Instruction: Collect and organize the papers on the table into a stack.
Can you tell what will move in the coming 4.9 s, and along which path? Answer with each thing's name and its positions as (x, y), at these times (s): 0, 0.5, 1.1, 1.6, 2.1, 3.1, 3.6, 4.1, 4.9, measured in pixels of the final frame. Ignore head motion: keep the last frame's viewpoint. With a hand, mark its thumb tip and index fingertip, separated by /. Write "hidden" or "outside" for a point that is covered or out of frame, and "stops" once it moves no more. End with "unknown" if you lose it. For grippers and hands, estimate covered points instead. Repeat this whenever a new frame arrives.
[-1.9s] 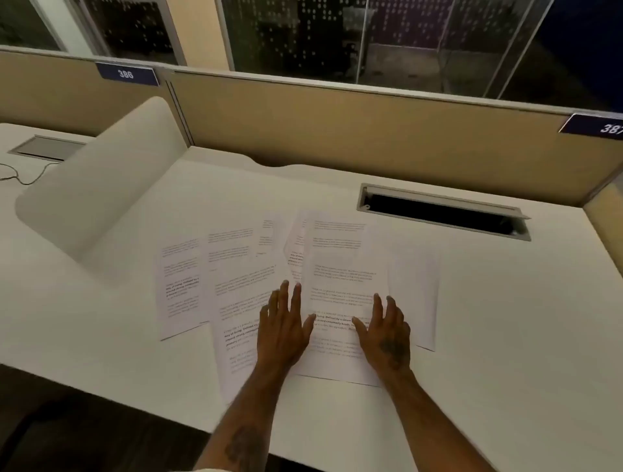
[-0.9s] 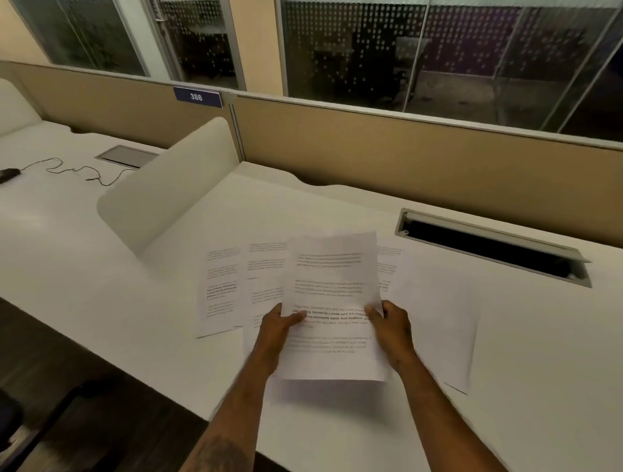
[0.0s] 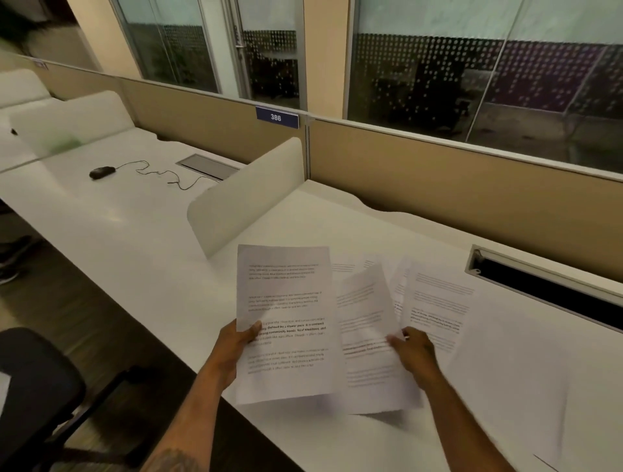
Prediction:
stack of printed papers: (288, 321) (296, 304) (357, 303) (357, 305) (345, 295) (344, 292) (342, 282) (340, 270) (339, 286)
printed paper sheet: (372, 341) (375, 295) hidden hidden hidden hidden hidden hidden hidden
paper sheet with blank back: (508, 375) (508, 375) (508, 375) (513, 380) (521, 334) (474, 339) (447, 321) (481, 255) hidden
printed paper sheet: (436, 311) (436, 311) (436, 311) (436, 311) (436, 311) (436, 311) (460, 282) (484, 253) hidden
left hand: (264, 326)/(265, 318) (288, 305)/(289, 295) (326, 304)/(327, 295) (326, 299)/(327, 293) (315, 293)/(317, 286) (314, 292)/(316, 286) (313, 281)/(315, 275) (313, 268)/(314, 262) (313, 282)/(313, 272)
right hand: (389, 339)/(394, 338) (408, 295)/(405, 302) (401, 300)/(406, 295) (517, 429)/(553, 458) (485, 354)/(491, 343) (509, 345)/(517, 351) (465, 332)/(487, 335) (508, 263)/(509, 259) (374, 278)/(385, 267)

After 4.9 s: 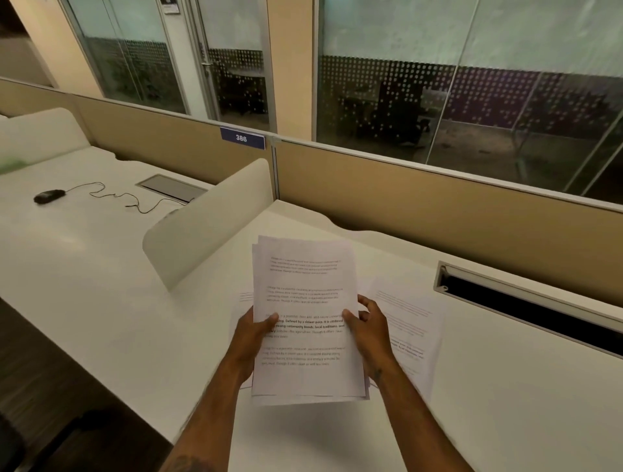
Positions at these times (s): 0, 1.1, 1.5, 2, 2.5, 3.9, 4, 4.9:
stack of printed papers: (308, 319) (273, 292) (280, 296) (255, 295) (254, 295) (255, 293) (253, 292) (257, 286)
printed paper sheet: (407, 336) (375, 267) (274, 284) hidden hidden hidden hidden hidden
paper sheet with blank back: hidden (329, 305) (329, 305) (329, 305) (343, 245) (317, 292) (316, 291) (215, 251)
printed paper sheet: hidden hidden hidden (316, 308) (316, 308) (328, 317) (329, 318) hidden
left hand: (280, 316)/(280, 304) (244, 294)/(244, 282) (232, 276)/(253, 282) (223, 296)/(224, 287) (224, 294)/(224, 285) (226, 293)/(227, 286) (224, 292)/(225, 285) (209, 275)/(225, 281)
right hand: (344, 308)/(354, 296) (410, 288)/(409, 282) (309, 297)/(313, 292) (401, 368)/(430, 380) (412, 321)/(423, 313) (368, 342)/(395, 344) (367, 343)/(396, 344) (284, 288)/(291, 281)

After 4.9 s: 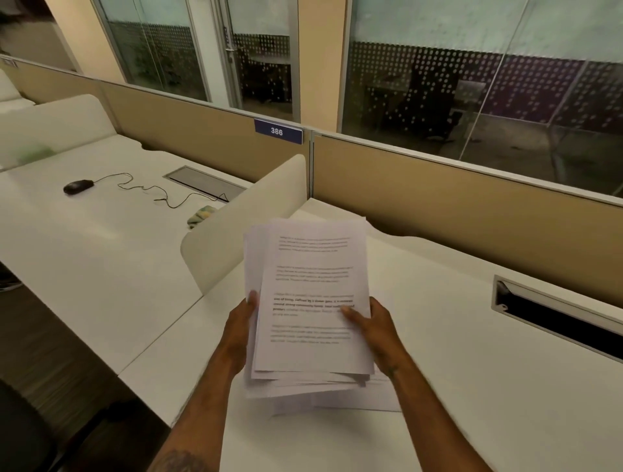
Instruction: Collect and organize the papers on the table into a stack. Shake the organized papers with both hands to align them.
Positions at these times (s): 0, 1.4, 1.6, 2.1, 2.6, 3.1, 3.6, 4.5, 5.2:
stack of printed papers: (310, 304) (229, 322) (235, 320) (309, 309) (462, 372) (505, 400) (513, 406) (497, 394) (483, 348)
printed paper sheet: (355, 397) (324, 351) (331, 342) (415, 313) hidden hidden hidden hidden hidden
left hand: (259, 290)/(272, 295) (196, 334)/(195, 322) (203, 330)/(201, 319) (295, 312)/(292, 300) (426, 356)/(420, 349) (460, 382)/(460, 377) (482, 355)/(449, 321) (467, 360)/(462, 352) (433, 345)/(419, 322)
right hand: (341, 308)/(346, 299) (340, 358)/(361, 349) (347, 348)/(358, 344) (448, 328)/(444, 315) (495, 399)/(509, 371) (547, 405)/(548, 386) (617, 385)/(565, 368) (527, 383)/(532, 366) (568, 393)/(575, 367)

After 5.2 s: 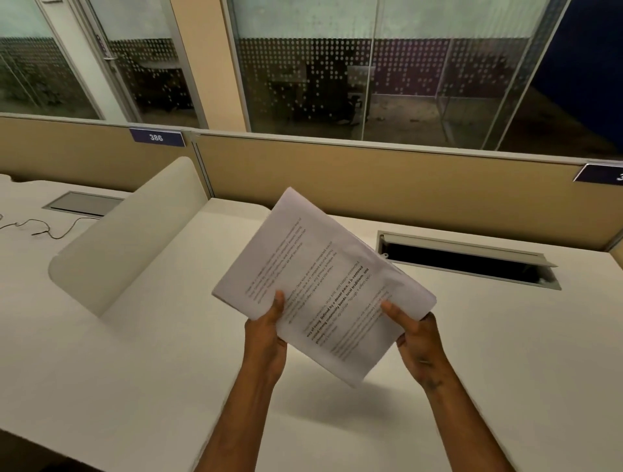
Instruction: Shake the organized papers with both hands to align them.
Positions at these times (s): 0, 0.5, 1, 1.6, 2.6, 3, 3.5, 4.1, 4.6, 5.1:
stack of printed papers: (324, 287) (331, 311) (329, 326) (334, 270) (330, 318) (327, 311) (304, 260) (318, 312) (320, 328) (320, 277)
left hand: (284, 296)/(278, 281) (274, 285)/(275, 283) (276, 326)/(277, 325) (278, 290)/(278, 283) (306, 316)/(306, 312) (300, 312)/(301, 308) (286, 285)/(280, 271) (263, 290)/(265, 291) (270, 332)/(274, 329) (266, 292)/(269, 281)
right hand: (383, 302)/(389, 282) (386, 295)/(382, 285) (368, 333)/(367, 323) (371, 312)/(372, 294) (354, 313)/(349, 305) (351, 311)/(347, 304) (362, 288)/(362, 272) (374, 302)/(365, 299) (363, 335)/(360, 327) (371, 307)/(380, 279)

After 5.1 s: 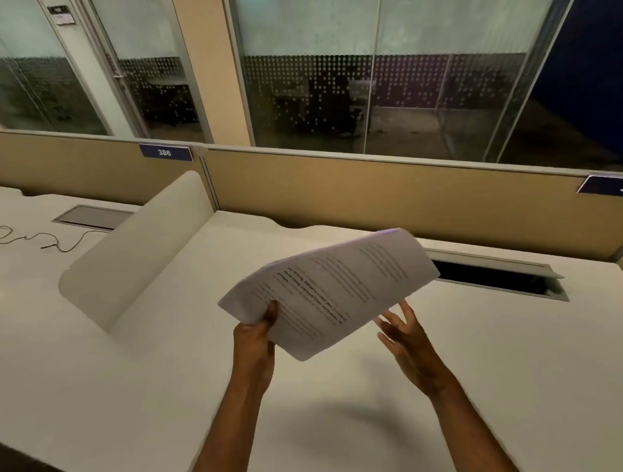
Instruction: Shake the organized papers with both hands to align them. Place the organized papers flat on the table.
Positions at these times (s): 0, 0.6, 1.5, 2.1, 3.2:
stack of printed papers: (329, 290) (349, 276) (341, 266) stops
left hand: (275, 305)/(278, 294) (271, 296)/(265, 284) (313, 262)/(312, 267) (311, 258)/(313, 261) (308, 258)/(302, 255)
right hand: (380, 320)/(388, 291) (382, 286)/(376, 283) (374, 269)/(373, 264) (375, 267)/(372, 269) (371, 265)/(379, 269)

